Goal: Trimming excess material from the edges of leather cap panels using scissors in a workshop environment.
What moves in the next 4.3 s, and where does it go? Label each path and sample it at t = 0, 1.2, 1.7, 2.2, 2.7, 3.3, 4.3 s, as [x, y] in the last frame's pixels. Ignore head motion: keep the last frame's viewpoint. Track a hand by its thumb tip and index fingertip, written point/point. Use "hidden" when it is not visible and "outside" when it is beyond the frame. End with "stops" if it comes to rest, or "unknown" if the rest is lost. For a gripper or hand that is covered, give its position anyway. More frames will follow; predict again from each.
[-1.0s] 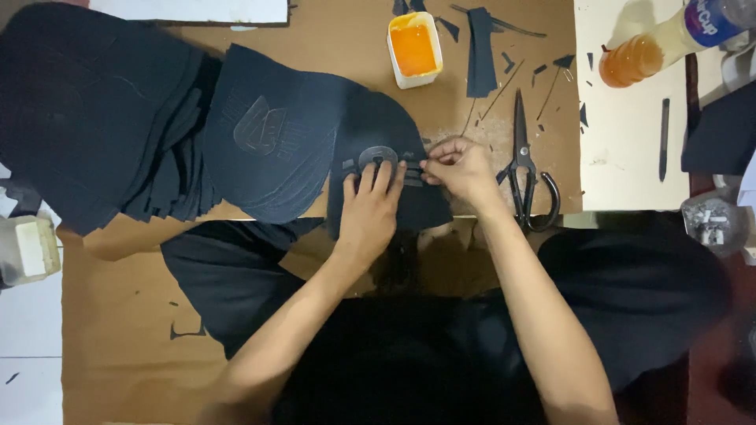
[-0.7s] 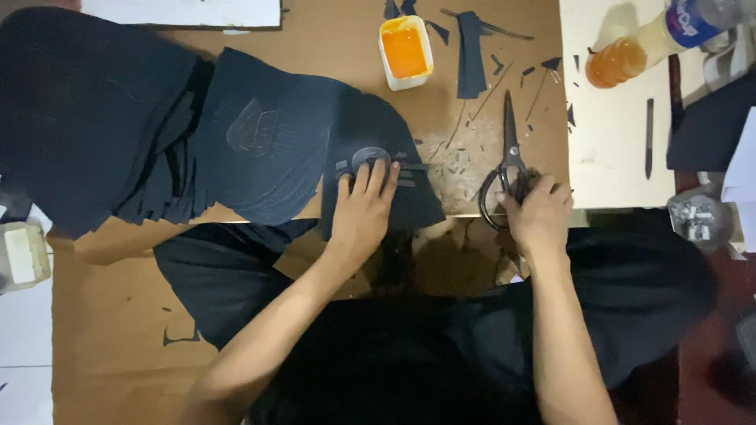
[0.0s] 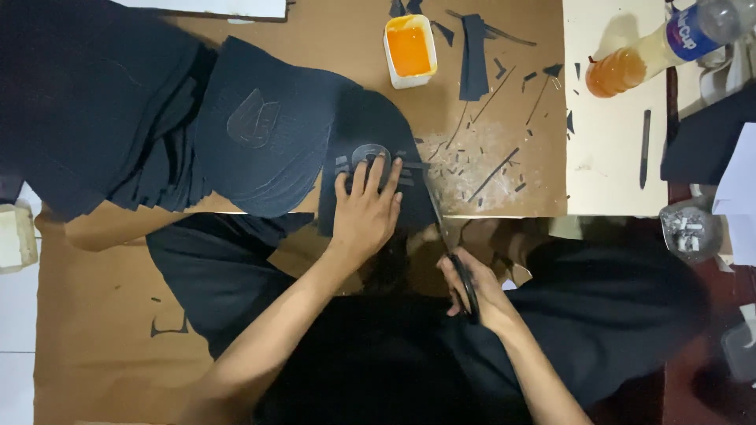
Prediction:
black metal scissors: [449, 246] [434, 236] [435, 236] [514, 161] stops
small thin dark leather strip: [415, 165] [415, 165] [415, 165] [415, 165] [418, 165] hidden [401, 150]
left hand: [398, 193]/[401, 162] [398, 192]/[399, 161] [397, 194]/[401, 162] [406, 194]/[408, 161] [405, 192]/[405, 158] [407, 191]/[409, 161] [394, 147]/[390, 154]
right hand: [439, 258]/[440, 276] [412, 240]/[428, 264] [412, 234]/[429, 258] [507, 189]/[538, 179] [422, 166]/[424, 163] [449, 148]/[465, 145] [409, 150]/[412, 143]

